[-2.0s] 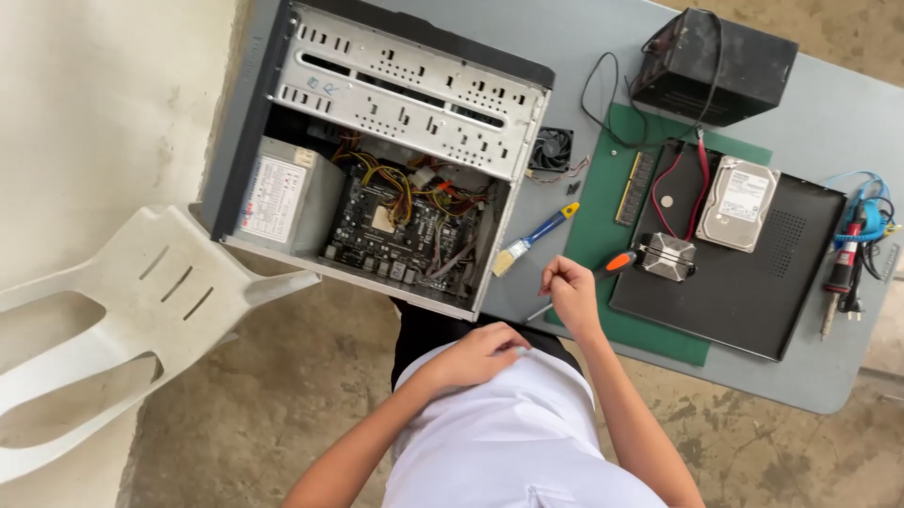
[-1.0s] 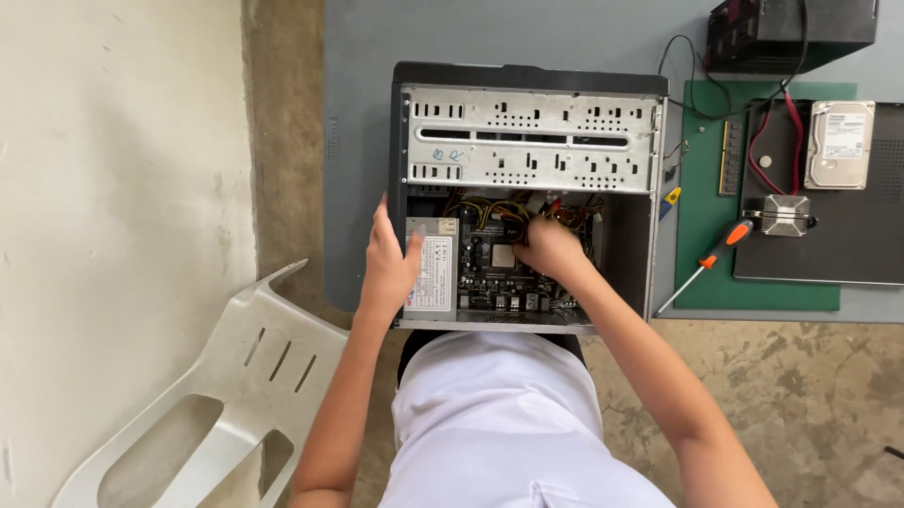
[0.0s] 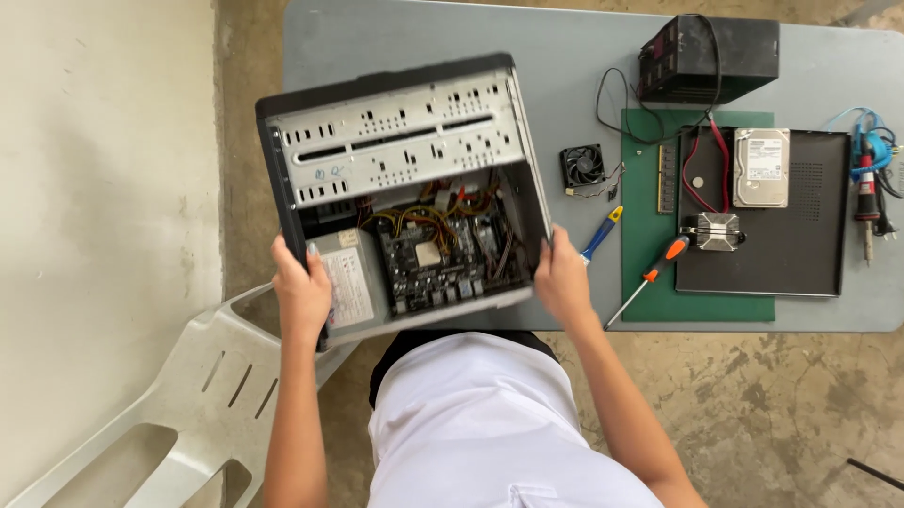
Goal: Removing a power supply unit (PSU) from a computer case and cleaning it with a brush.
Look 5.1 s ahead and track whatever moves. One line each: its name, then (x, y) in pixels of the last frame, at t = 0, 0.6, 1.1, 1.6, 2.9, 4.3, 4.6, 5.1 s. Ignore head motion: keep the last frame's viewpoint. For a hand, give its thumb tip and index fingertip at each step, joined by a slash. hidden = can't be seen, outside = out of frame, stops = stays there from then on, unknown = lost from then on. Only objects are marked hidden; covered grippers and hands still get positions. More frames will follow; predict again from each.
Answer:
open computer case: (407, 198) (419, 140) (416, 138) (424, 139) (395, 121) stops
orange and black screwdriver: (651, 275) (640, 289) (646, 279) (541, 289) (539, 287) (507, 335) (508, 339) (520, 318)
left hand: (312, 254)/(290, 236) (344, 223)/(313, 211) (346, 217)/(296, 194) (387, 194)/(383, 195) (395, 182)/(385, 189) (400, 183)/(389, 184) stops
right hand: (545, 243)/(543, 231) (659, 273)/(650, 246) (671, 264)/(659, 259) (519, 294)/(525, 295) (542, 311)/(536, 298) (518, 350)/(512, 334) (524, 355)/(513, 354) (534, 336)/(543, 318)

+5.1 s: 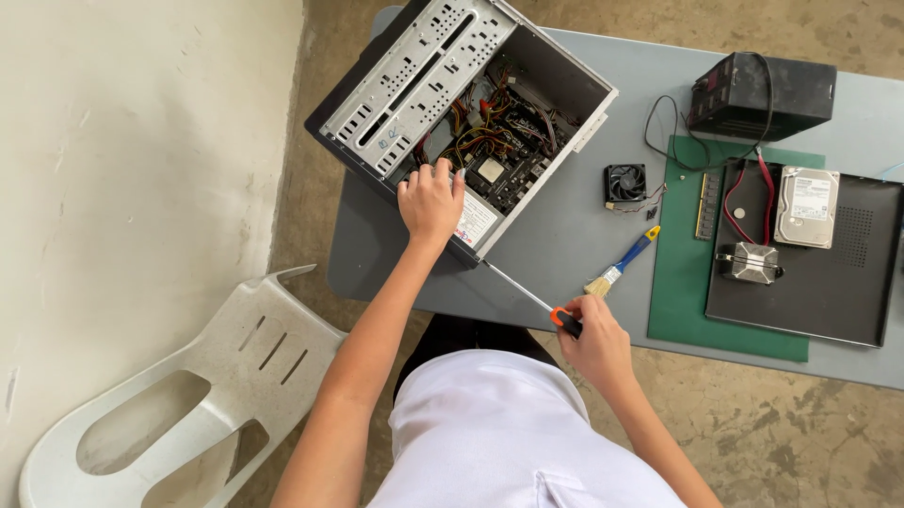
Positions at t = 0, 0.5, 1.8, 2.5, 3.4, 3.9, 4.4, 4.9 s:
orange and black screwdriver: (548, 309) (543, 310) (531, 318) (550, 308) (534, 323) stops
right hand: (560, 331)/(570, 314) (551, 327)/(563, 320) (536, 339)/(544, 326) (551, 333)/(551, 337) (543, 340)/(534, 318) (549, 344)/(550, 332) (549, 340)/(535, 339) (548, 335)/(534, 334)

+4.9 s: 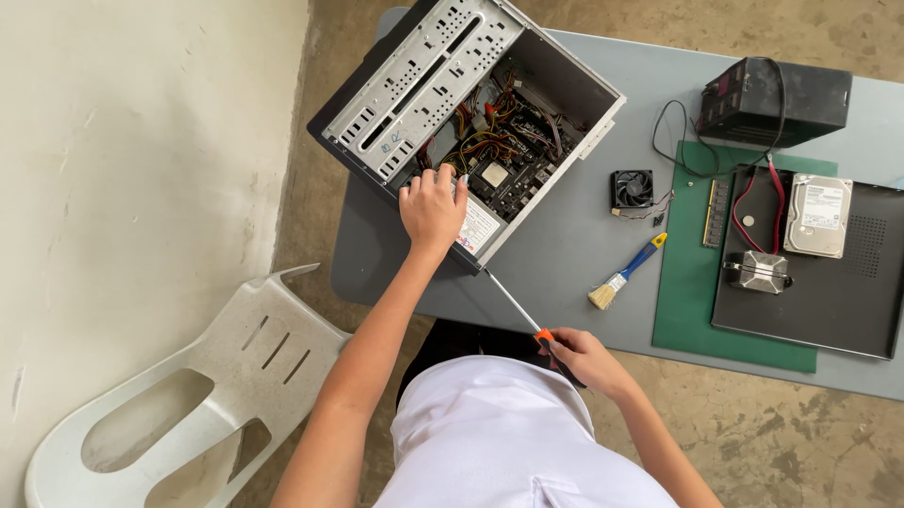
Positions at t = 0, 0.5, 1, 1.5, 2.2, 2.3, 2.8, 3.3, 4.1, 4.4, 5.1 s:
left hand: (464, 179)/(450, 179) (463, 181)/(449, 178) (464, 179)/(450, 178) (462, 179)/(449, 178) (469, 266)/(462, 280) (476, 260)/(489, 277) (474, 248)/(494, 258) (481, 253)/(497, 257) (481, 253)/(499, 258) (481, 252)/(498, 258) (495, 273)/(509, 266)
right hand: (552, 346)/(538, 344) (526, 348)/(538, 336) (548, 345)/(560, 325) (550, 350)/(550, 340) (549, 340)/(542, 345) (550, 338)/(542, 343) (541, 345)/(557, 332) (550, 346)/(566, 334) (542, 350)/(563, 334) (547, 347)/(567, 331) (560, 357)/(574, 342)

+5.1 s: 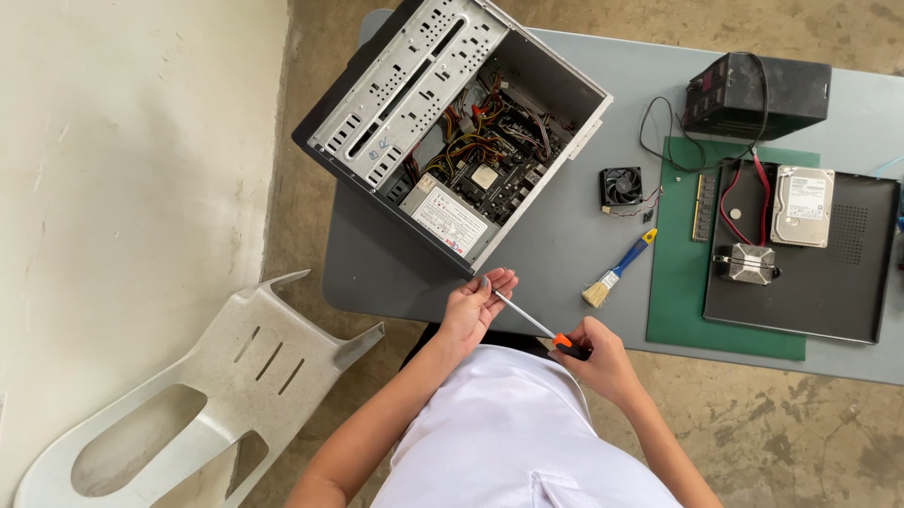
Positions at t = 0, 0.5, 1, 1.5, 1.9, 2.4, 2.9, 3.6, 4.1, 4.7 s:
open computer case: (453, 127) (453, 127) (447, 133) (436, 176) (452, 190) (501, 210) (525, 212) stops
orange and black screwdriver: (551, 334) (602, 309) (648, 215) (606, 152) (605, 211) (633, 275) (652, 290) (644, 284) (644, 286) (657, 282)
small screw: hidden hidden hidden hidden hidden hidden hidden (344, 158) (350, 155) (381, 145)
left hand: (488, 277)/(502, 269) (501, 247)/(510, 255) (480, 238)/(486, 246) (457, 293)/(450, 300) (445, 304)/(441, 312) (448, 310)/(446, 306) (455, 284)/(462, 296) (379, 167)/(384, 166) (385, 171)/(381, 164) (381, 188)/(377, 178)
right hand: (557, 358)/(571, 342) (576, 333)/(587, 338) (618, 206)/(619, 234) (567, 179)/(604, 176) (598, 235)/(612, 239) (616, 305)/(626, 315) (630, 318)/(641, 326) (629, 314)/(643, 330) (629, 315)/(643, 331) (630, 307)/(645, 315)

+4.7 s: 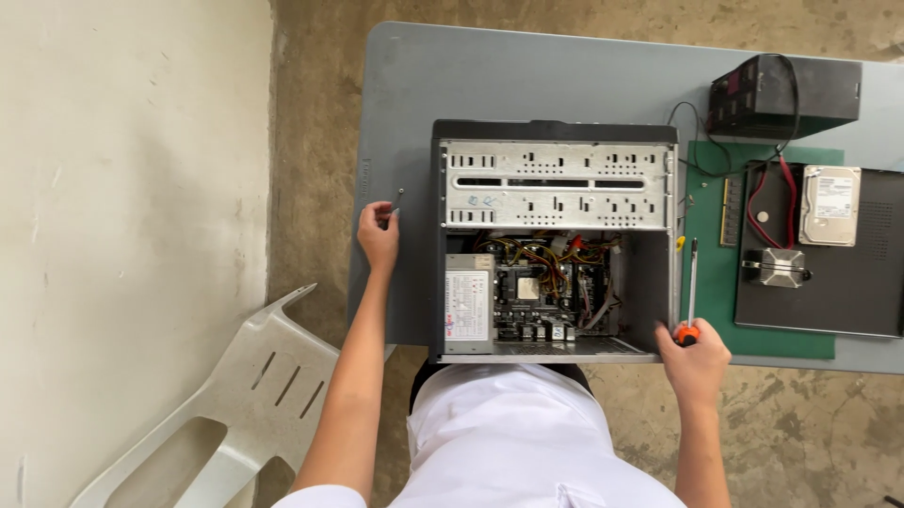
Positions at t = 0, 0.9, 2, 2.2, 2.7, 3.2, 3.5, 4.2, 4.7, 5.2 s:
open computer case: (555, 240) (541, 246) (535, 248) (529, 246) (527, 249) (536, 248) (534, 256) (539, 250) stops
gray power supply unit: (469, 302) (469, 302) (469, 302) (469, 302) (469, 302) (469, 302) (469, 302) (469, 302) (469, 302) (457, 315)
blue and yellow paintbrush: (679, 244) (679, 244) (723, 253) (724, 196) (704, 200) (768, 253) (703, 316) hidden hidden hidden
left hand: (393, 214)/(389, 205) (462, 281)/(426, 254) (430, 286)/(418, 260) (427, 287)/(415, 261) (428, 289)/(415, 264) (448, 297)/(420, 261) (438, 302)/(412, 267) (435, 297)/(414, 263) (438, 364)/(386, 372) (463, 357)/(444, 357)
right hand: (660, 330)/(677, 339) (652, 324)/(666, 324) (685, 241)/(683, 250) (685, 221)/(685, 180) (663, 225)/(659, 185) (703, 252)/(708, 240) (670, 306)/(665, 304) (645, 287)/(641, 284) (651, 259)/(641, 262) (454, 292)/(450, 263)

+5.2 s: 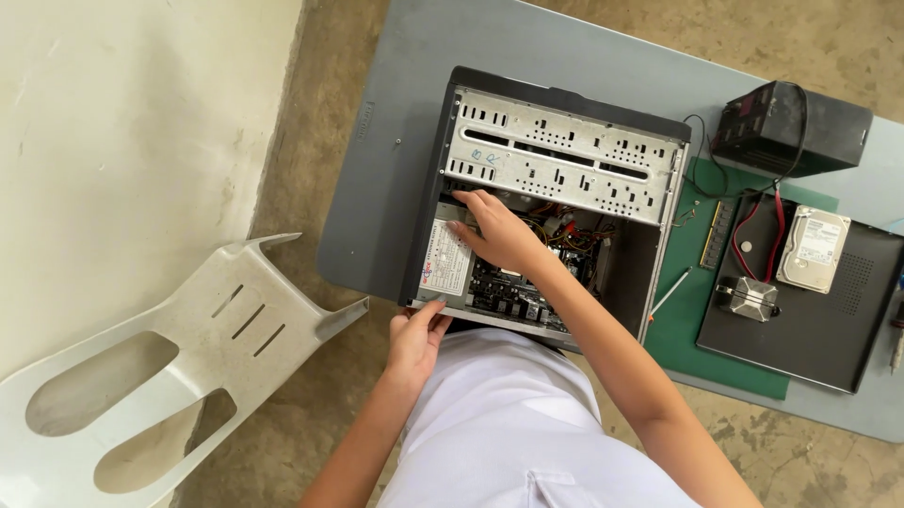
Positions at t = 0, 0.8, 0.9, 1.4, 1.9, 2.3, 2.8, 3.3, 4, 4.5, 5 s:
gray power supply unit: (449, 254) (463, 253) (462, 252) (474, 251) (485, 241) (508, 242) (527, 233) (484, 206) (473, 205) (460, 251) (463, 238)
left hand: (446, 299)/(427, 300) (447, 303)/(443, 302) (446, 302)/(436, 305) (434, 297)/(424, 303) (453, 317)/(398, 282) (548, 316)/(505, 244) (552, 278)/(506, 204) (493, 259)/(442, 197) (487, 252)/(428, 199) (468, 284)/(414, 223) (453, 309)/(392, 205)
right hand: (453, 224)/(455, 197) (504, 276)/(435, 225) (501, 254)/(440, 232) (507, 250)/(444, 255) (557, 247)/(483, 230) (585, 248)/(517, 221) (576, 251)/(531, 171) (581, 255)/(564, 247) (526, 205)/(527, 199) (551, 231)/(544, 224) (654, 260)/(643, 246)

